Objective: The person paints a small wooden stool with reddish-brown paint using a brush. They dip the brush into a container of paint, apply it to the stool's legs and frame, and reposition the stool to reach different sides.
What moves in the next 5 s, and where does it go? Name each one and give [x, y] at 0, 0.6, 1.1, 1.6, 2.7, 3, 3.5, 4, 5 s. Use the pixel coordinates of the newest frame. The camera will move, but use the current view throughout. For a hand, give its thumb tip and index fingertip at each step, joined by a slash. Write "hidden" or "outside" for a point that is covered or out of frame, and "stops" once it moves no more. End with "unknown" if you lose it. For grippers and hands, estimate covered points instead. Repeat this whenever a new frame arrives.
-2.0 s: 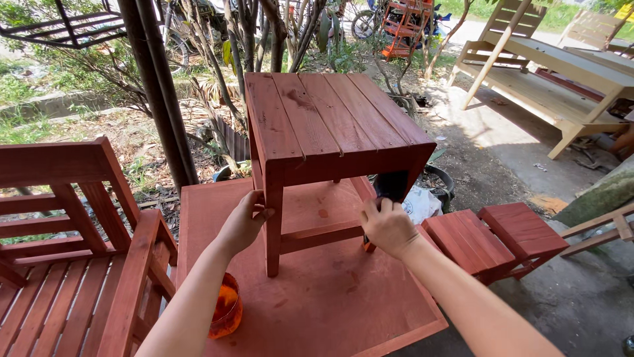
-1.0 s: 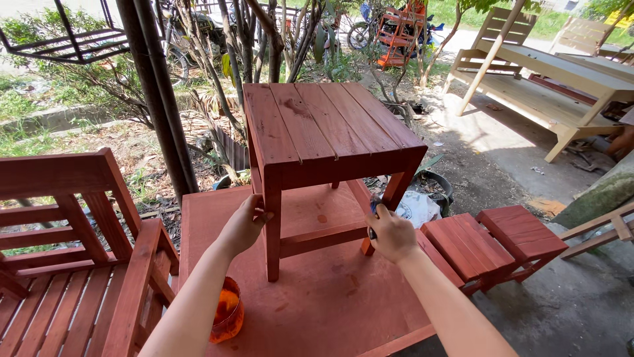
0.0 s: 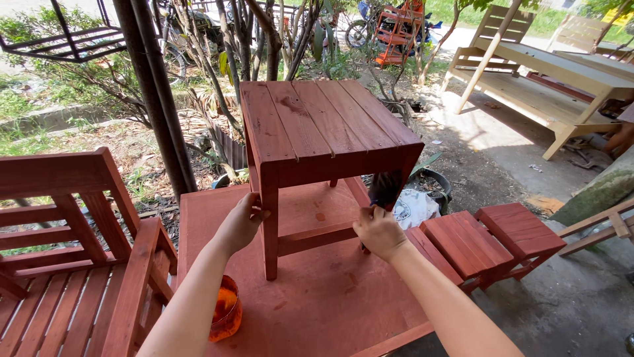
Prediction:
paintbrush with blue, yellow and black handle: [376, 206] [348, 226] [371, 203] [358, 227] [357, 216] [282, 255] [219, 293] [241, 282] [239, 257]
clear plastic container of orange-red paint: [223, 309] [223, 309] [223, 309] [223, 309] [223, 309] [223, 309] [210, 303] [219, 283] [204, 270]
left hand: [267, 211]/[263, 199] [264, 214]/[260, 199] [262, 213]/[259, 198] [246, 216]/[237, 198] [223, 225]/[220, 209] [217, 231]/[216, 216] [221, 336]/[198, 279] [229, 312]/[208, 264] [227, 292]/[197, 250]
right hand: [365, 225]/[368, 224] [342, 241]/[344, 238] [368, 225]/[361, 214] [356, 250]/[350, 236] [361, 209]/[360, 210] [293, 250]/[291, 245] [228, 291]/[229, 284] [250, 292]/[251, 285] [247, 263]/[251, 253]

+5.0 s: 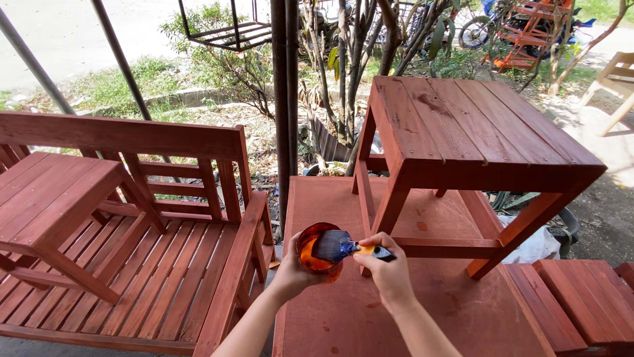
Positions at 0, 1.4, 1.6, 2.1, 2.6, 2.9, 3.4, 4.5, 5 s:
paintbrush with blue, yellow and black handle: [351, 248] [321, 254] [322, 252] [340, 248] [352, 259] [378, 246] [392, 275] [412, 231] [398, 246]
clear plastic container of orange-red paint: [321, 252] [309, 266] [309, 266] [310, 259] [307, 264] stops
left hand: [331, 277]/[309, 232] [310, 288]/[307, 241] [310, 286]/[307, 242] [318, 281]/[307, 239] [316, 288]/[302, 244] [301, 284]/[291, 238] [287, 254]/[285, 220] [305, 232]/[311, 198] [305, 229]/[312, 194]
right hand: [356, 255]/[362, 247] [339, 267]/[335, 268] [335, 272]/[331, 269] [350, 249]/[352, 248] [368, 253]/[368, 252] [394, 243]/[399, 245] [393, 276]/[401, 273] [402, 246]/[412, 241] [398, 256]/[400, 250]

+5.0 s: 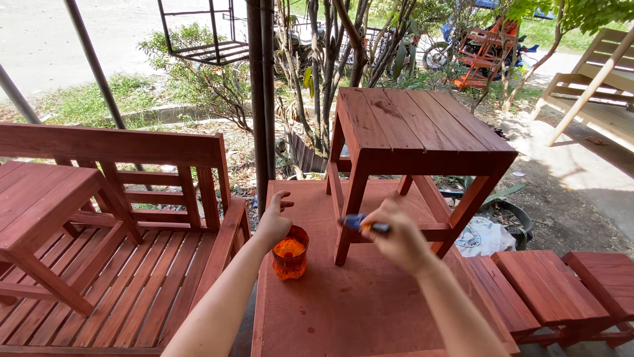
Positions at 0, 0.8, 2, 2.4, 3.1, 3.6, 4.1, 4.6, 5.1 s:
paintbrush with blue, yellow and black handle: [361, 224] [338, 262] [376, 178] [341, 257] [344, 250] [371, 179] [443, 155] [395, 226] [410, 230]
left hand: [284, 222]/[289, 192] [279, 230]/[283, 202] [288, 207]/[294, 177] [287, 226]/[293, 198] [284, 223]/[291, 194] [291, 214]/[299, 181] [296, 208]/[302, 178] [306, 225]/[312, 197] [307, 227]/[311, 199]
right hand: [361, 233]/[362, 227] [340, 265]/[340, 260] [379, 186]/[385, 180] [344, 261]/[346, 256] [349, 257]/[348, 251] [376, 187]/[377, 181] [442, 160]/[459, 156] [411, 224]/[412, 226] [422, 226]/[427, 230]

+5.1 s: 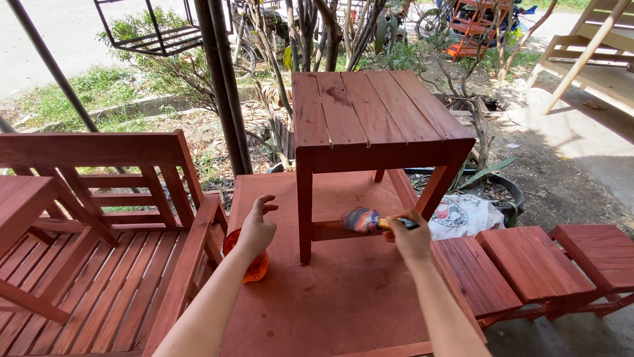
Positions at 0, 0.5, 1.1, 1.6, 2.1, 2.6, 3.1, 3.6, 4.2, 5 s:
paintbrush with blue, yellow and black handle: [377, 222] [424, 219] [334, 257] [413, 249] [389, 252] [319, 257] [435, 249] [400, 245] [318, 261] [392, 253]
left hand: [268, 226]/[272, 197] [278, 224]/[281, 195] [276, 229]/[281, 201] [275, 235]/[279, 207] [266, 235]/[270, 206] [260, 233]/[263, 203] [275, 242]/[272, 213] [259, 244]/[258, 216] [253, 248]/[255, 221] [264, 252]/[265, 222]
right hand: [390, 217]/[395, 221] [418, 225]/[424, 223] [336, 266]/[343, 271] [421, 261]/[429, 261] [384, 259]/[389, 265] [323, 275]/[325, 269] [439, 260]/[444, 255] [391, 252]/[397, 251] [320, 275]/[326, 273] [386, 259]/[391, 260]

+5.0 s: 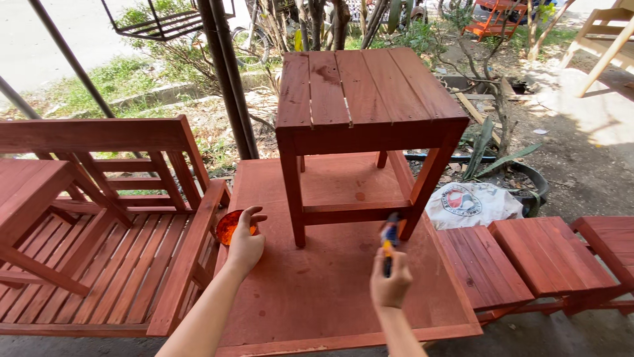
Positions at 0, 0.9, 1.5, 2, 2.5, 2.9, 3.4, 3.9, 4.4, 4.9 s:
paintbrush with blue, yellow and black handle: [389, 243] [413, 243] [353, 232] [428, 234] [371, 237] [304, 250] [374, 239] [418, 242] [294, 250] [388, 232]
left hand: [260, 239]/[261, 209] [262, 238]/[262, 208] [260, 237]/[261, 208] [263, 239]/[264, 211] [237, 247]/[239, 217] [236, 246]/[238, 217] [255, 239]/[257, 214] [264, 245]/[267, 216] [233, 250]/[236, 220] [253, 237]/[253, 215]
right hand: [383, 249]/[388, 251] [409, 253]/[412, 249] [358, 246]/[361, 244] [432, 247]/[436, 246] [363, 245]/[369, 247] [296, 264]/[303, 264] [377, 255]/[379, 250] [412, 248]/[416, 247] [291, 267]/[293, 260] [394, 248]/[397, 242]

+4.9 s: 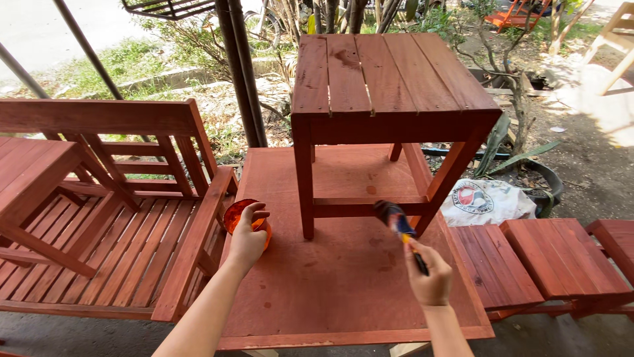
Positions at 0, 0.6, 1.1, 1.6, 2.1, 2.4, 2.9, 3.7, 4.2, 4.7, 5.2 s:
paintbrush with blue, yellow and black handle: [402, 231] [472, 243] [435, 248] [436, 235] [486, 155] [474, 216] [428, 238] [507, 143] [465, 183] [333, 229] [435, 232]
left hand: [263, 229]/[263, 206] [282, 230]/[285, 201] [282, 234]/[284, 206] [283, 229]/[287, 202] [272, 201]/[275, 170] [265, 206]/[266, 175] [264, 226]/[266, 197] [265, 186]/[265, 154] [266, 191]/[266, 159] [260, 209]/[260, 182] [274, 217]/[274, 188]
right hand: [408, 247]/[411, 242] [505, 262]/[495, 255] [453, 244]/[447, 246] [454, 233]/[441, 236] [524, 170]/[499, 170] [500, 225]/[483, 223] [445, 235]/[433, 239] [546, 151]/[522, 150] [517, 203]/[493, 210] [338, 242]/[351, 247] [446, 252]/[459, 264]

